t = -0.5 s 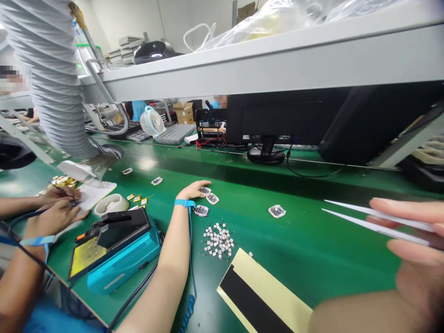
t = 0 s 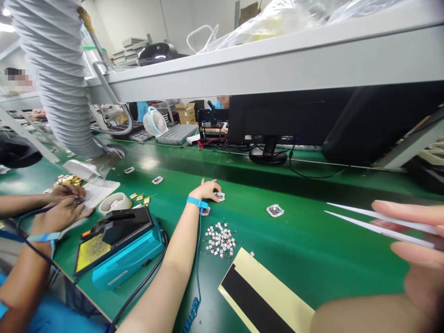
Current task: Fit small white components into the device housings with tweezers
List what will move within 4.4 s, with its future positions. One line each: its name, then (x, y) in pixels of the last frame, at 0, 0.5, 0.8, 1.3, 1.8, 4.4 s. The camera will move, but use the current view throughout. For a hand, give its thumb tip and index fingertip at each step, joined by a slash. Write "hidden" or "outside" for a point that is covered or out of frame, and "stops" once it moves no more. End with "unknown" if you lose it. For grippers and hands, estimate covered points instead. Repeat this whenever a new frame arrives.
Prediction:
white-tipped metal tweezers: hidden (414, 222) (399, 239) (395, 267) hidden hidden
white housing with circuit board: (219, 196) (250, 180) (278, 217) (279, 213) (282, 219) (284, 224)
left hand: (220, 201)/(222, 195) (253, 194)/(252, 155) (276, 235)/(287, 186) (277, 234)/(278, 221) (284, 244)/(271, 238) (288, 261)/(285, 218)

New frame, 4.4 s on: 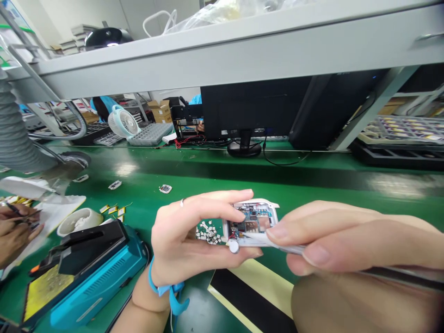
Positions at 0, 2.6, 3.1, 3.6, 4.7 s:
white housing with circuit board: (251, 223) hidden (179, 188) stops
white housing with circuit board: hidden (220, 178) (255, 215) (254, 206) (259, 223)
left hand: (261, 259)/(252, 216) (226, 188)/(224, 174) (255, 232)/(255, 183) (255, 228)/(245, 227) (265, 252)/(253, 250)

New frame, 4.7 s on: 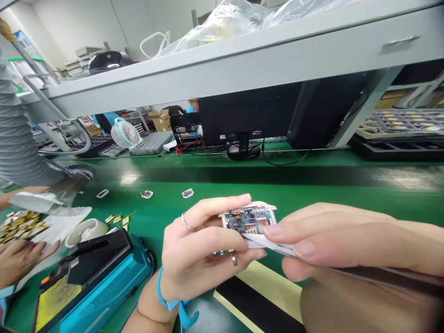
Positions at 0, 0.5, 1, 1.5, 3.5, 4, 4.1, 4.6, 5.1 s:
white housing with circuit board: (249, 223) (248, 231) (247, 231) (249, 232) (222, 197) stops
pink housing with circuit board: hidden hidden hidden hidden (189, 217) (196, 209) (199, 197) (315, 253) (298, 235)
left hand: (258, 250)/(247, 249) (262, 272)/(244, 247) (257, 261)/(241, 237) (259, 266)/(245, 232) (197, 210)/(204, 191) (199, 212)/(197, 206) (202, 204)/(201, 195) (298, 269)/(274, 168) (294, 266)/(277, 187)

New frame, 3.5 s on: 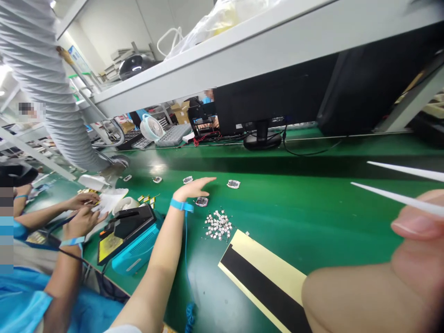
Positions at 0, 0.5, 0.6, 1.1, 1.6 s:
white-tipped metal tweezers: hidden hidden hidden (355, 240) (323, 221)
pink housing with circuit board: (201, 201) (207, 194) (209, 183) (256, 210) (249, 199)
left hand: (208, 195)/(216, 178) (210, 196)/(209, 191) (211, 189)/(211, 181) (264, 233)/(236, 149) (260, 230)/(239, 165)

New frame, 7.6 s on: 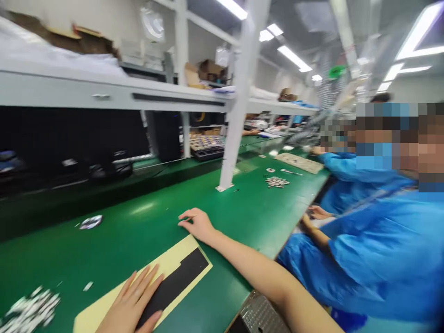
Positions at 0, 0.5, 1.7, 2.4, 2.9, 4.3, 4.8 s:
white-tipped metal tweezers: (187, 219) (185, 243) (173, 254) (178, 279) (167, 294) (165, 283) (171, 253)
yellow sheet with black adhesive pads: hidden (150, 293) (133, 291) stops
small white wired component: (88, 286) (88, 286) (123, 277) hidden hidden (159, 250) (158, 252)
right hand: (179, 221)/(180, 217) (169, 253)/(169, 250) (168, 259)/(181, 259) (184, 273)/(169, 269) (181, 273)/(168, 274) (183, 263)/(177, 273) (169, 261)/(174, 262)

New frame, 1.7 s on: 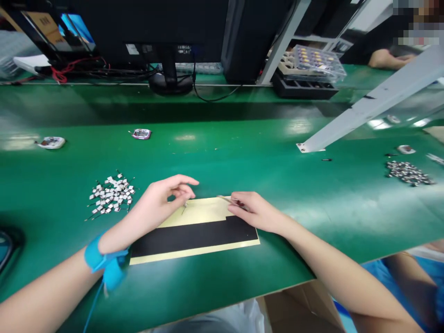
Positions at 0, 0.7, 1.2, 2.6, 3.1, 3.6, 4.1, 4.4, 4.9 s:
white-tipped metal tweezers: (234, 203) (230, 223) (218, 230) (217, 220) (230, 199) (227, 188) (227, 188) (230, 185) (242, 190)
small white wired component: (186, 203) hidden hidden (215, 188) (215, 190) (221, 200) (220, 200) (218, 200) (217, 191)
left hand: (192, 193)/(199, 185) (196, 209)/(195, 213) (196, 209)/(196, 199) (214, 191)/(219, 187) (214, 192)/(217, 188) (219, 203)/(222, 195) (218, 203)/(219, 198) (221, 204)/(218, 201) (217, 196)/(216, 190)
right hand: (229, 205)/(243, 212) (236, 220)/(223, 210) (235, 220)/(221, 213) (240, 214)/(230, 218) (228, 206)/(231, 208) (221, 200)/(224, 205) (218, 199)/(223, 206) (217, 196)/(221, 203) (230, 201)/(234, 199)

